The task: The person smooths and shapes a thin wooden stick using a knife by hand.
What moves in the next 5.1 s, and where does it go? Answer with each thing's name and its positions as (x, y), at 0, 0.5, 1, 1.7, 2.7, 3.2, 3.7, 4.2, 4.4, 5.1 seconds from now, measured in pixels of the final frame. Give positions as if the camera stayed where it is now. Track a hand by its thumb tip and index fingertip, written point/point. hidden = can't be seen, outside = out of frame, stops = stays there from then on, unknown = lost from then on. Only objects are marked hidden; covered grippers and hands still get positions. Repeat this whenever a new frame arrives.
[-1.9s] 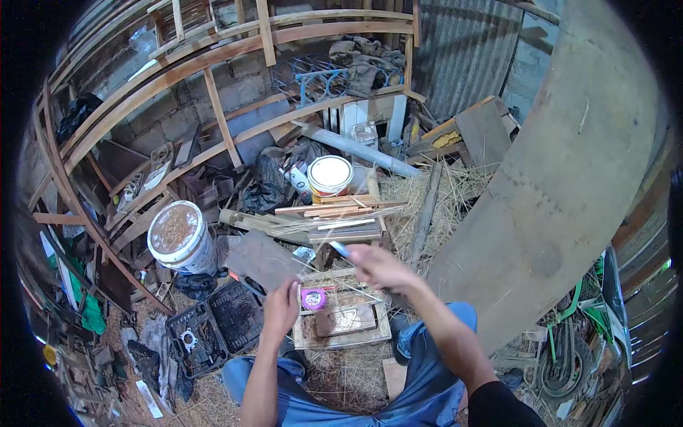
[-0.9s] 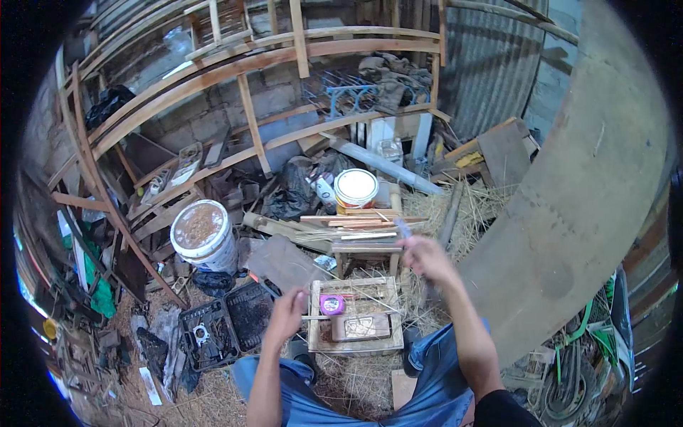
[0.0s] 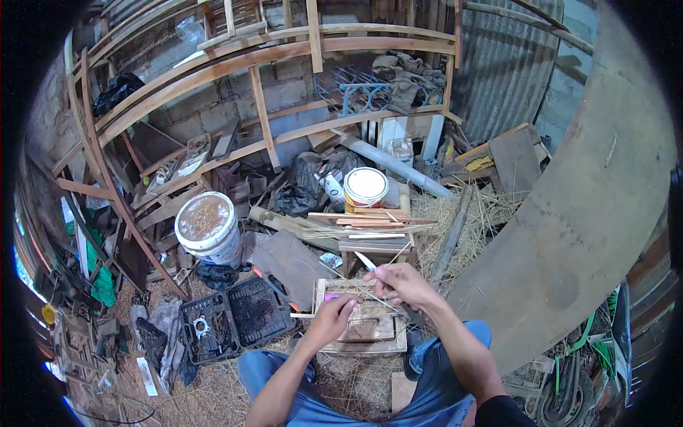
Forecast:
knife with dark handle: (388, 288) (424, 281) (383, 288) (369, 300) (368, 301) (400, 278) (372, 294) (408, 280) (457, 241) (444, 250)
long thin wooden stick: (370, 283) (338, 286) (351, 283) (350, 285) (346, 285) (332, 290) (343, 286) (338, 299) (304, 290) (317, 294)
left hand: (355, 302)/(359, 296) (326, 304)/(330, 295) (332, 300)/(338, 291) (337, 295)/(338, 289) (338, 294)/(339, 287) (327, 300)/(329, 295) (332, 297)/(333, 290) (335, 302)/(337, 297) (303, 292)/(305, 290) (311, 297)/(313, 296)
right hand: (377, 267)/(368, 277) (410, 258)/(401, 258) (367, 271)/(355, 273) (353, 280)/(344, 277) (351, 271)/(341, 275) (386, 256)/(380, 264) (359, 268)/(349, 277) (391, 250)/(385, 261) (448, 230)/(441, 226) (435, 228)/(424, 230)

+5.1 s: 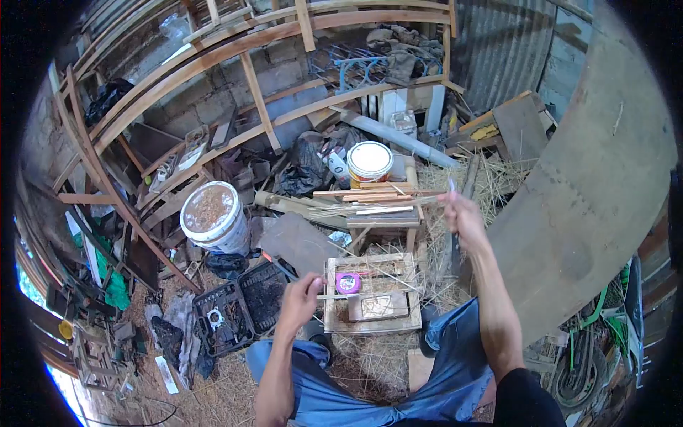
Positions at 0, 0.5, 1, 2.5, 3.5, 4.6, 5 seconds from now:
knife with dark handle: (455, 221) (438, 230) (428, 239) (417, 256) (419, 244) (405, 267) (385, 278)
long thin wooden stick: (326, 274) (332, 267) (332, 272) (332, 264) (349, 273) (313, 278) (315, 197)
left hand: (320, 278)/(322, 277) (322, 277)/(324, 274) (326, 276)/(328, 275) (327, 273)/(329, 267) (342, 277)/(343, 273) (328, 276)/(332, 269) (333, 257)/(330, 251)
right hand: (443, 198)/(432, 200) (432, 201)/(421, 209) (420, 212)/(413, 215) (402, 221)/(390, 228) (411, 209)/(400, 216) (384, 244)/(386, 240) (362, 257)/(364, 265)

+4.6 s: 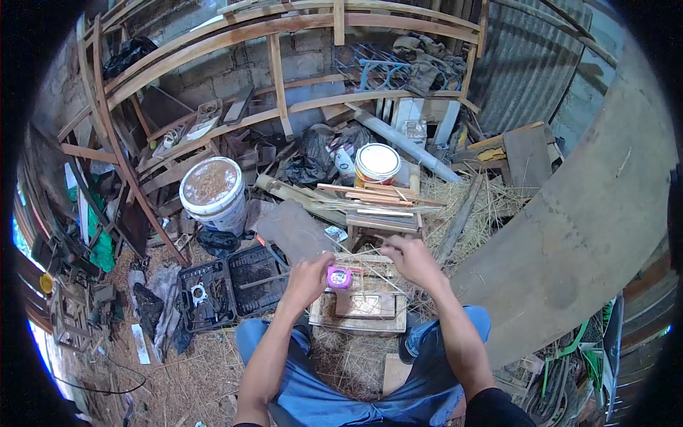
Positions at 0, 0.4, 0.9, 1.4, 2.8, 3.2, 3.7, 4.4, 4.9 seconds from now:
knife with dark handle: (403, 268) (381, 276) (383, 263) (398, 251) (445, 241) (388, 265) (387, 264) (413, 252) (432, 242)
long thin wooden stick: (312, 266) (326, 186) (316, 182) (410, 214) (398, 246) (392, 232) (393, 238) (405, 225) (399, 239)
left hand: (326, 267)/(331, 260) (335, 248)/(332, 242) (328, 244)/(331, 241) (343, 266)/(344, 262) (319, 275)/(318, 274) (342, 262)/(341, 260) (341, 263)/(342, 261) (351, 265)/(352, 262) (326, 272)/(330, 268)
right hand: (387, 243)/(389, 239) (362, 253)/(362, 260) (371, 249)/(366, 247) (395, 220)/(381, 225) (439, 217)/(429, 225) (377, 239)/(366, 242) (376, 242)/(367, 249) (404, 222)/(394, 228) (427, 219)/(420, 226)

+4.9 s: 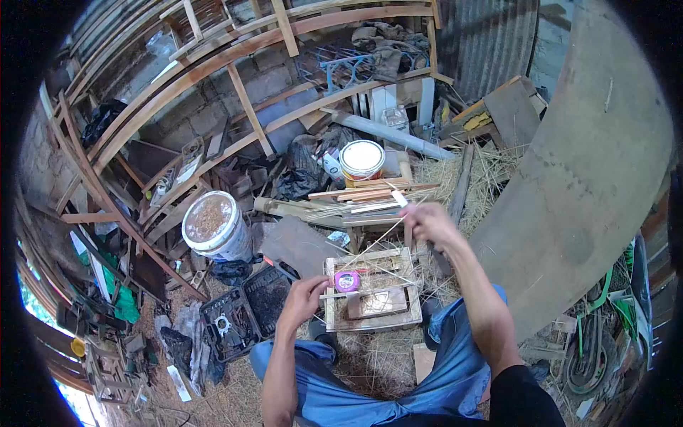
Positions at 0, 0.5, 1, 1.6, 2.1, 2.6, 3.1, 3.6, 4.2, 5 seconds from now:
knife with dark handle: (419, 228) (404, 245) (391, 240) (404, 235) (402, 235) (390, 248) (368, 272) (369, 262) (390, 247) (398, 237)
long thin wooden stick: (385, 234) (310, 196) (369, 202) (372, 202) (380, 219) (381, 212) (364, 235) (352, 246) (348, 254) (339, 253)
left hand: (322, 281)/(326, 276) (323, 257)/(327, 252) (344, 267)/(347, 262) (343, 269)/(347, 265) (341, 269)/(347, 267) (344, 269)/(348, 264) (338, 266)/(338, 261) (338, 263)/(338, 258) (338, 267)/(339, 262) (323, 272)/(324, 266)
right hand: (408, 207)/(403, 215) (381, 233)/(386, 220) (377, 217)/(372, 211) (394, 202)/(385, 200) (390, 204)/(382, 199) (373, 221)/(364, 227) (349, 251)/(343, 255) (351, 243)/(350, 256) (369, 228)/(368, 237) (384, 221)/(380, 224)

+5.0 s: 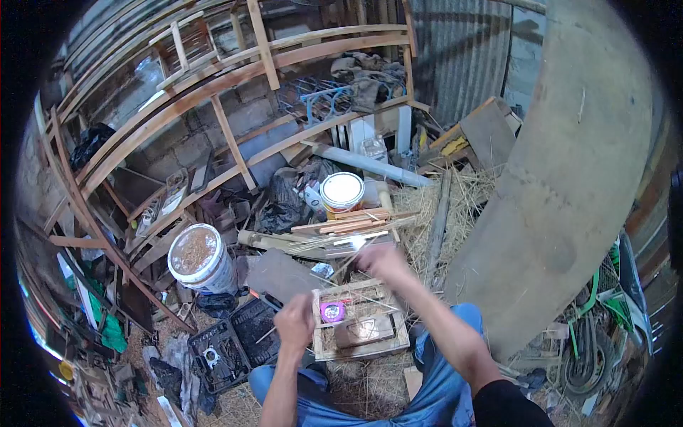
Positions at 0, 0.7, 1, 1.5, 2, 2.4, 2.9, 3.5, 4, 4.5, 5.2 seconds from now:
knife with dark handle: (379, 267) (375, 271) (413, 247) (384, 263) (384, 266) (362, 297) (361, 286) (355, 295) (382, 275) (440, 232) (363, 289)
long thin wooden stick: (323, 285) (323, 286) (331, 287) (326, 283) (294, 293) (279, 238) (322, 262) (362, 222) (372, 245) (324, 266) (358, 260)
left hand: (308, 304)/(309, 298) (313, 295)/(313, 294) (310, 302)/(310, 300) (309, 299)/(309, 296) (298, 291)/(299, 289) (301, 280)/(292, 272) (316, 280)/(321, 275) (328, 294)/(333, 295) (317, 304)/(320, 299) (290, 314)/(291, 314) (319, 299)/(322, 293)
right hand: (365, 252)/(361, 256) (359, 247)/(350, 253) (403, 212)/(395, 217) (370, 238)/(362, 241) (368, 245)/(367, 241) (337, 279)/(337, 282) (345, 259)/(338, 260) (334, 275)/(328, 282) (364, 251)/(358, 259) (437, 202)/(427, 207) (345, 266)/(339, 277)

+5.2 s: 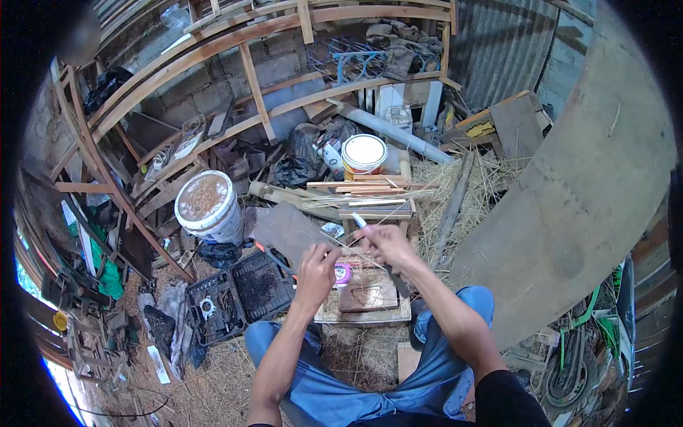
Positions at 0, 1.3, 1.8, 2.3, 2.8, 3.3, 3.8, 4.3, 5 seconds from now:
knife with dark handle: (380, 253) (382, 255) (424, 236) (472, 213) (374, 266) (407, 244) (468, 216) (380, 256) (430, 215)
long thin wooden stick: (379, 221) (407, 200) (397, 230) (347, 229) (409, 203) (389, 227) (320, 212) (292, 202) (332, 218)
left hand: (333, 256)/(337, 250) (342, 262)/(345, 257) (318, 275)/(321, 271) (293, 272)/(294, 269) (336, 259)/(339, 253) (319, 262)/(324, 257) (276, 259)/(279, 255) (340, 244)/(340, 241) (250, 235)/(252, 235)
right hand: (365, 225)/(357, 237) (360, 235)/(355, 246) (407, 214)/(400, 226) (468, 181)/(457, 190) (353, 243)/(345, 252) (392, 214)/(384, 223) (461, 180)/(450, 192) (354, 249)/(359, 244) (414, 194)/(414, 202)

